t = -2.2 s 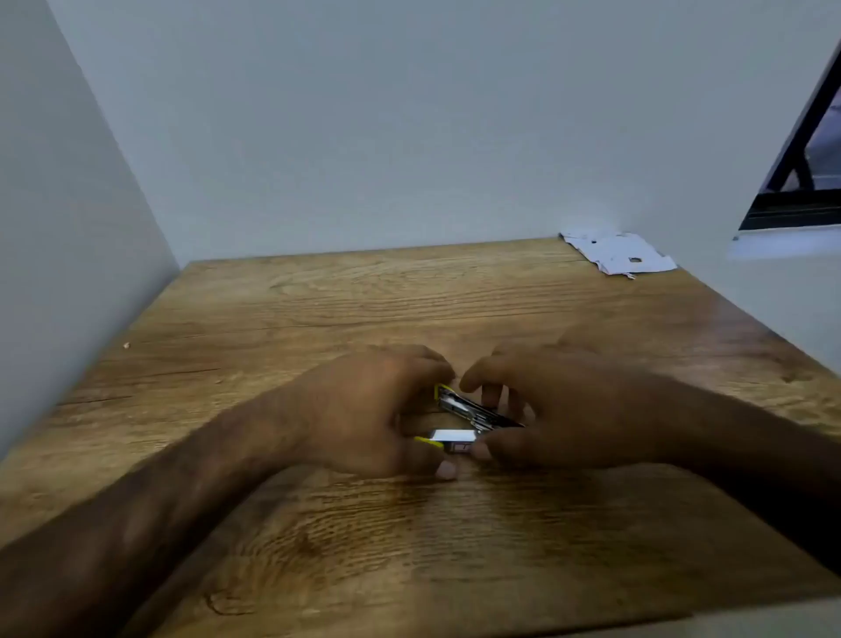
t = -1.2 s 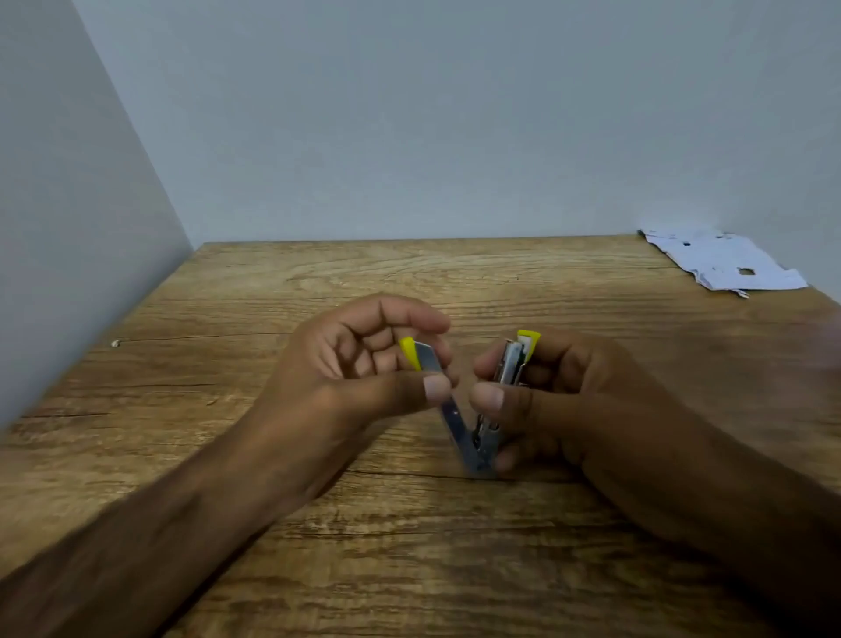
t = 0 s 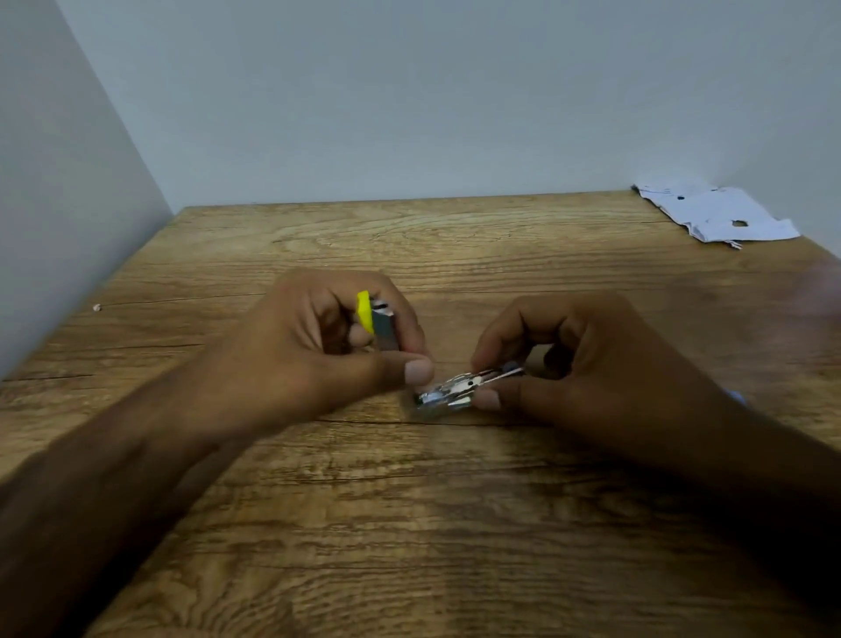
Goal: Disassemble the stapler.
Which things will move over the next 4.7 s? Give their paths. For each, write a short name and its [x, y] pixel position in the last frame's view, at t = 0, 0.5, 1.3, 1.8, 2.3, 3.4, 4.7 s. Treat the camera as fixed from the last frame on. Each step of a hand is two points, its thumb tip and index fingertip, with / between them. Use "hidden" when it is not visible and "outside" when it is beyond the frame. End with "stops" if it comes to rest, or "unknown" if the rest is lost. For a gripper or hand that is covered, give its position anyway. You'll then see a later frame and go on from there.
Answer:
metal stapler with yellow tips: [427, 385] [424, 392] [436, 406] [459, 406] [434, 407] [430, 409] [429, 421]
left hand: [437, 370]/[417, 360] [397, 397]/[416, 376] [471, 416]/[498, 373] [436, 389]/[439, 385] [444, 391]/[462, 390] [437, 379]/[458, 371] [461, 369]/[467, 357]
right hand: [474, 401]/[480, 374] [498, 408]/[487, 341] [481, 434]/[458, 326] [475, 428]/[455, 324] [473, 354]/[468, 284] [475, 364]/[492, 261] [480, 341]/[476, 287]

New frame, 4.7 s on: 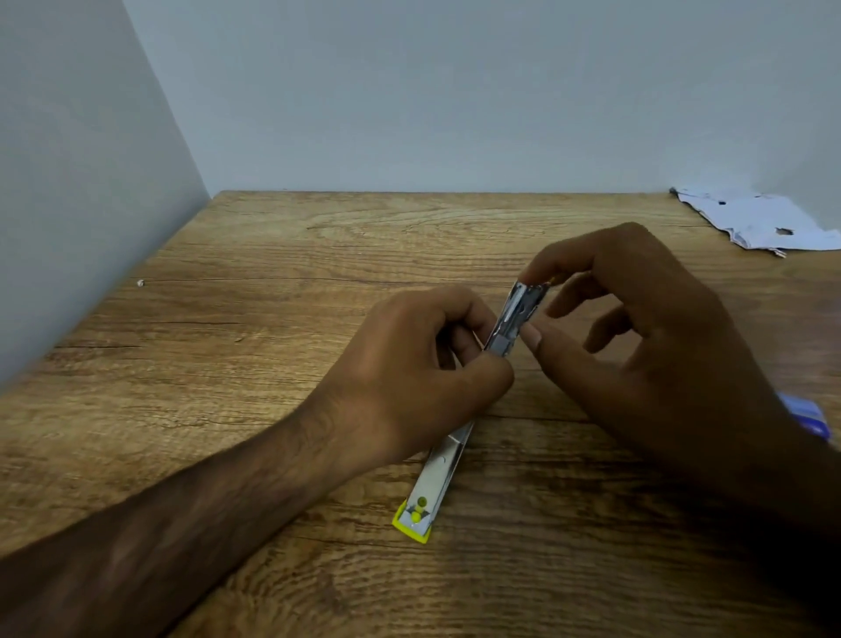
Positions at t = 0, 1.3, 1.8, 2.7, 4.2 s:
metal stapler with yellow tips: [470, 410] [446, 419] [451, 422] [451, 413] [495, 321]
left hand: [505, 360]/[509, 350] [487, 357]/[505, 360] [497, 359]/[517, 356] [503, 366]/[529, 377] [498, 333]/[540, 308]
right hand: [527, 334]/[527, 279] [502, 367]/[501, 367] [506, 368]/[501, 366] [697, 390]/[717, 355] [511, 367]/[479, 328]

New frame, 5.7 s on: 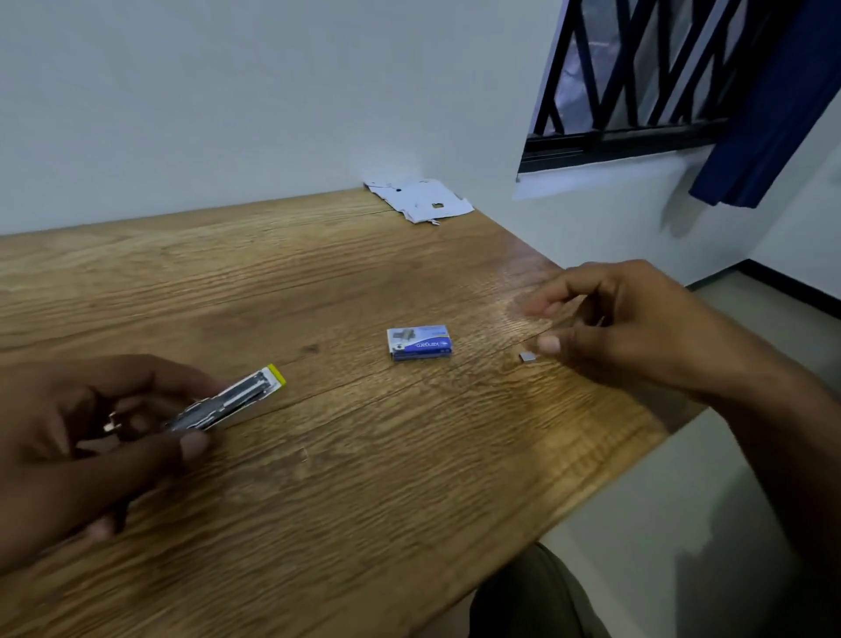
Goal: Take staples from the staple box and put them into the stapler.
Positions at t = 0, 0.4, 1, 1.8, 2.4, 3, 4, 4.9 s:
metal stapler with yellow tips: hidden [189, 426] [78, 470] [78, 470] [78, 470] [78, 470] [78, 470] [74, 506]
blue and white staple box: [419, 342] [419, 342] [364, 445] [345, 467] [361, 453] [331, 473] [362, 465] [362, 465]
silver staple strip: hidden hidden hidden hidden hidden [280, 488] [205, 364] [178, 415]
right hand: [535, 349]/[523, 313] [452, 343]/[442, 317] [371, 479]/[337, 427] [345, 456]/[341, 402] [272, 521]/[285, 512] [292, 535]/[283, 478] [207, 380]/[178, 374] [192, 425]/[140, 403]

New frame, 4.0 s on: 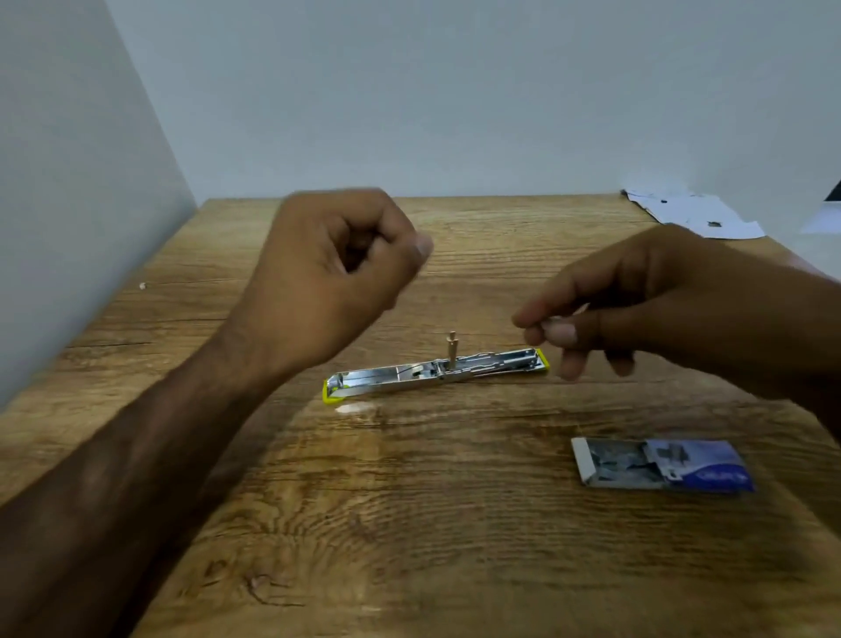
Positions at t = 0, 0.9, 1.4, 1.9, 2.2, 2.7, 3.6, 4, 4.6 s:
metal stapler with yellow tips: [436, 372] [430, 398] [439, 379] [448, 365] [450, 363] [448, 363] [423, 366] [453, 327] [472, 324]
silver staple strip: [548, 322] [492, 358] [477, 360] [476, 352] [472, 351] hidden hidden hidden hidden
left hand: [418, 244]/[399, 272] [477, 384]/[473, 338] [452, 396]/[461, 351] [465, 357]/[456, 343] [460, 357]/[453, 349] [459, 358]/[449, 351] [420, 396]/[430, 354] [418, 312]/[421, 277] [469, 310]/[476, 293]
right hand: [552, 336]/[518, 324] [496, 369]/[471, 339] [489, 385]/[468, 359] [520, 367]/[507, 347] [509, 362]/[485, 334] [514, 357]/[497, 338] [518, 356]/[507, 320] [540, 327]/[530, 287] [518, 299]/[502, 263]

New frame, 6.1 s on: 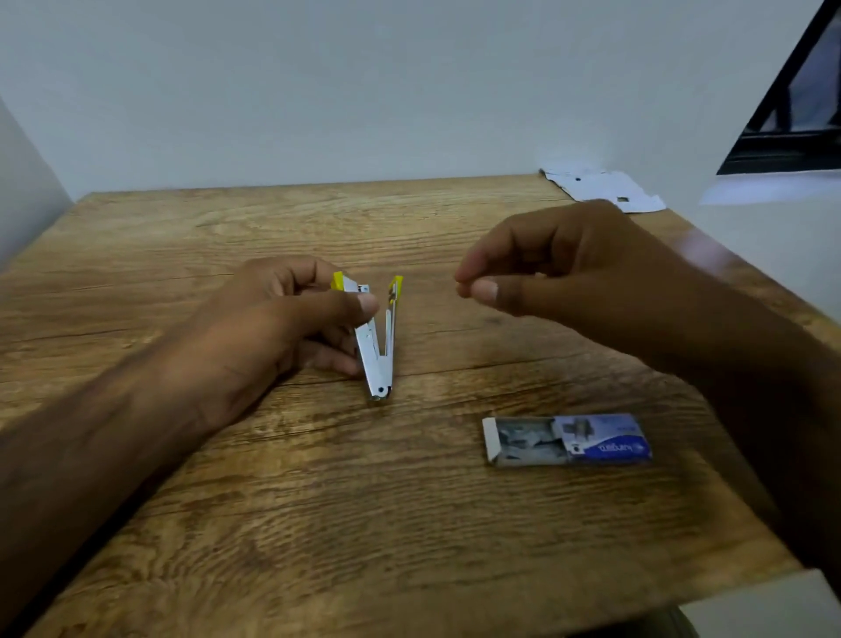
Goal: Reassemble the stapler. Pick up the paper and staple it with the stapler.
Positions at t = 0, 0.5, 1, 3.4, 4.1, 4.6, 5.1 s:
metal stapler with yellow tips: [374, 338] [381, 353] [376, 360] hidden [383, 362] [375, 364] [375, 364]
blue and white staple box: [566, 439] [565, 441] [563, 439] [564, 415] stops
torn white paper: [605, 189] [605, 189] [605, 189] [595, 182] [530, 197] [390, 199] [342, 208]
left hand: [373, 310]/[373, 315] [393, 297]/[375, 314] [387, 307]/[374, 311] unknown
right hand: [479, 290]/[462, 277] [601, 482]/[538, 397] [595, 478]/[554, 424] [623, 218]/[608, 210] [551, 195]/[557, 215] [409, 187]/[414, 205] [354, 257]/[355, 253]

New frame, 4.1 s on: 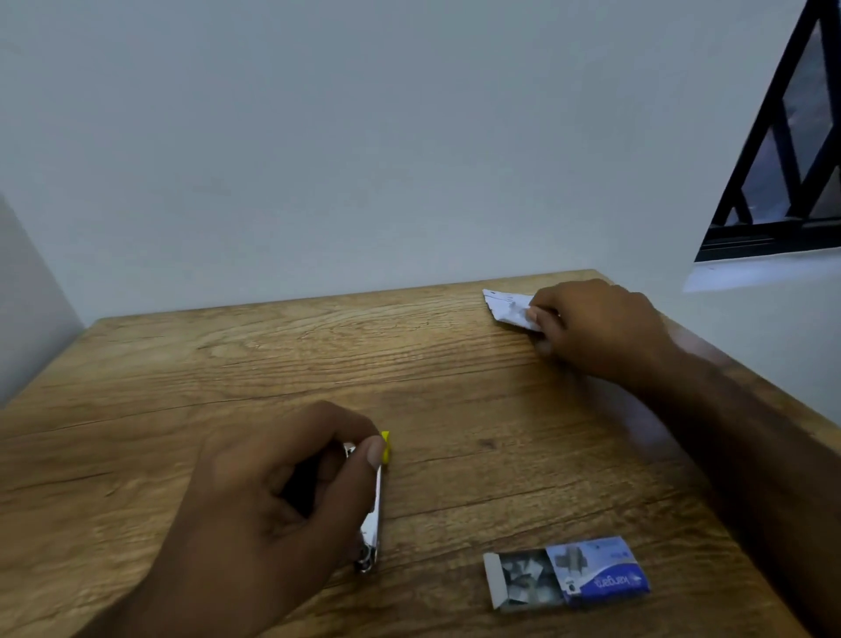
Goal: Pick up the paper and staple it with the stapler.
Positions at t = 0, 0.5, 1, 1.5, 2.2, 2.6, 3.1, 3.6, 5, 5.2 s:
metal stapler with yellow tips: [371, 506] [362, 507] [362, 507] [362, 507] [362, 507] [362, 507] [362, 507] [362, 507] [367, 419] [347, 412]
torn white paper: [515, 309] [379, 332] [333, 346] [340, 341] [348, 344] [353, 341] [342, 346] [353, 343] [332, 323] [348, 318]
left hand: [376, 459]/[380, 465] [346, 385]/[360, 374] [315, 380]/[327, 343] [298, 375]/[303, 342] [323, 384]/[330, 356] [324, 389]/[333, 358] [333, 393]/[336, 350] [333, 399]/[342, 384] [309, 381]/[301, 367] [318, 385]/[318, 360]
right hand: [534, 307]/[543, 325] [392, 327]/[400, 335] [339, 399]/[343, 388] [434, 399]/[390, 363] [393, 376]/[402, 323] [399, 370]/[385, 350] [391, 374]/[369, 351] [403, 357]/[390, 346] [357, 451]/[337, 402] [343, 441]/[318, 418]

